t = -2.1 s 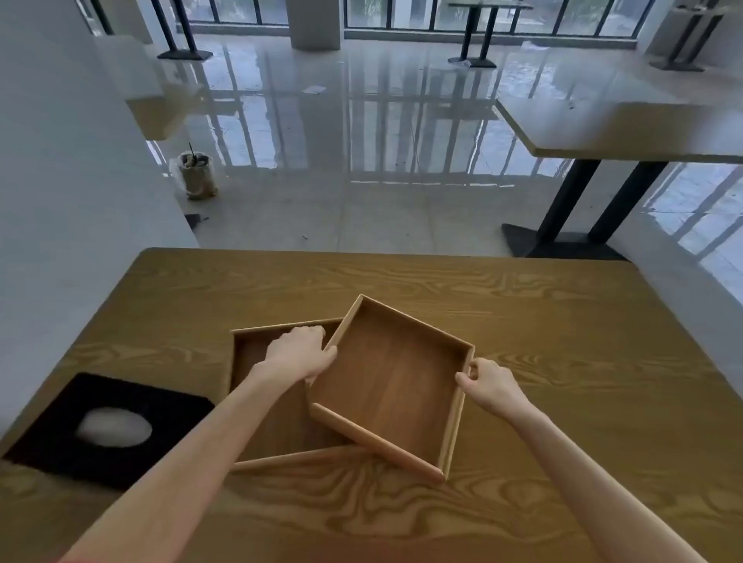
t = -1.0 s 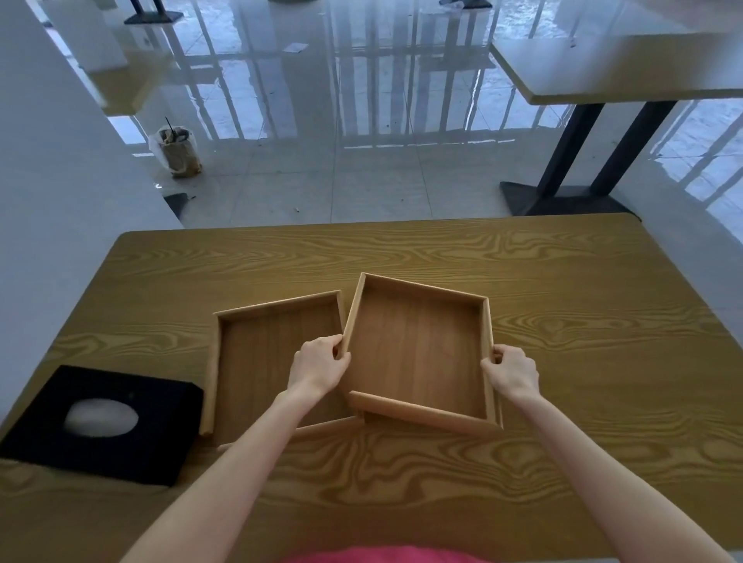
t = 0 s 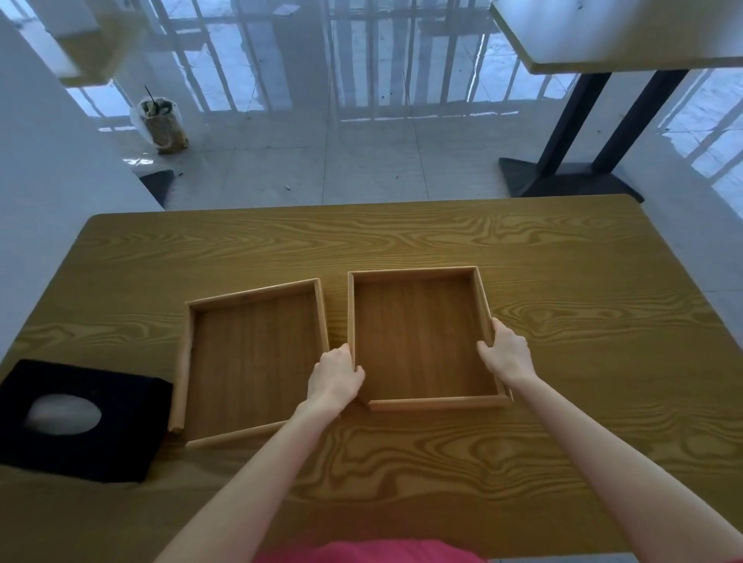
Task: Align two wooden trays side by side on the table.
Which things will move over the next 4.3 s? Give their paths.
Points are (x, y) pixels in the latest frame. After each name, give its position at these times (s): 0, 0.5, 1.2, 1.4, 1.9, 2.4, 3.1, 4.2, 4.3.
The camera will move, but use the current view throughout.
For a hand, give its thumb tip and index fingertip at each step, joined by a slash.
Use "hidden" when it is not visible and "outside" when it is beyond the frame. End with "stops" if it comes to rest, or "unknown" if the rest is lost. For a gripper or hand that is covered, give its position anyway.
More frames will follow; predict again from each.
square wooden tray: (421, 338) (419, 340) (417, 339) (415, 342) (402, 358) (404, 357) (403, 327) (388, 250) (387, 246)
square wooden tray: (255, 362) (255, 362) (257, 357) (260, 350) (258, 356) (258, 355) (263, 328) (267, 258) (267, 255)
left hand: (360, 358)/(350, 340) (331, 392)/(310, 346) (277, 423)/(301, 398) (273, 421)/(300, 398) (269, 427)/(295, 406) (268, 432)/(282, 391) (271, 393)/(282, 356) (278, 309)/(285, 282) (278, 305)/(285, 279)
right hand: (480, 343)/(495, 315) (385, 387)/(393, 340) (398, 403)/(387, 392) (397, 408)/(389, 403) (376, 423)/(371, 418) (374, 437)/(365, 398) (371, 397)/(363, 369) (363, 307)/(355, 286) (363, 303)/(355, 283)

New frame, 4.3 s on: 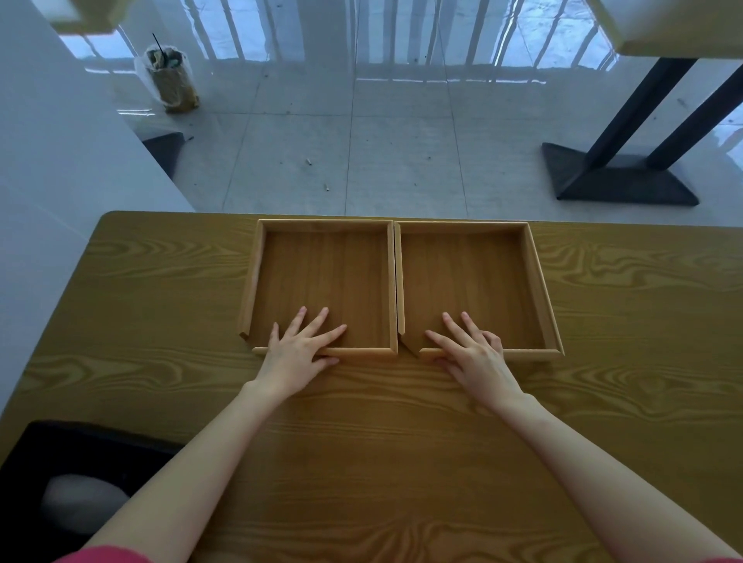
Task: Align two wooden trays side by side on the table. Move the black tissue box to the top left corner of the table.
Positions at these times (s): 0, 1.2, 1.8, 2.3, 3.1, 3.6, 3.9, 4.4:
black tissue box: (81, 497) (81, 497) (81, 497) (81, 497) (109, 501) (99, 468) (96, 400) (132, 321)
left hand: (338, 354)/(343, 317) (338, 345)/(344, 308) (311, 367)/(303, 316) (221, 425)/(208, 365) (49, 489)/(5, 434) (33, 454)/(5, 412) (29, 382)/outside (83, 308)/(61, 288)
right hand: (439, 357)/(429, 329) (437, 347)/(427, 314) (403, 368)/(404, 316) (320, 435)/(329, 370) (160, 500)/(197, 476) (157, 462)/(175, 443) (152, 381)/(169, 364) (179, 304)/(194, 289)

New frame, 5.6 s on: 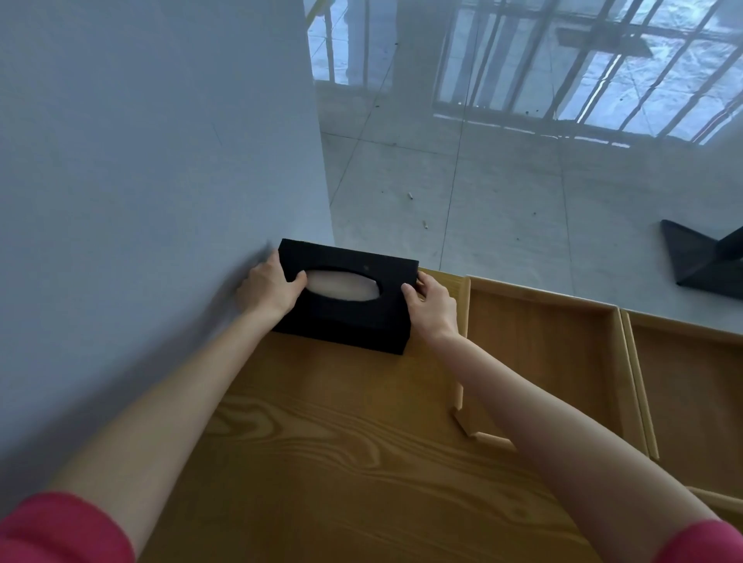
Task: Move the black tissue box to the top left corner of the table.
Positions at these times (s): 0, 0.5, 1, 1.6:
black tissue box: (344, 294) (341, 281) (339, 278) (335, 272)
left hand: (304, 271)/(280, 257) (310, 263)/(288, 236) (341, 302)/(312, 252) (340, 295)/(308, 248)
right hand: (406, 283)/(414, 268) (385, 283)/(410, 254) (370, 318)/(400, 262) (371, 317)/(397, 260)

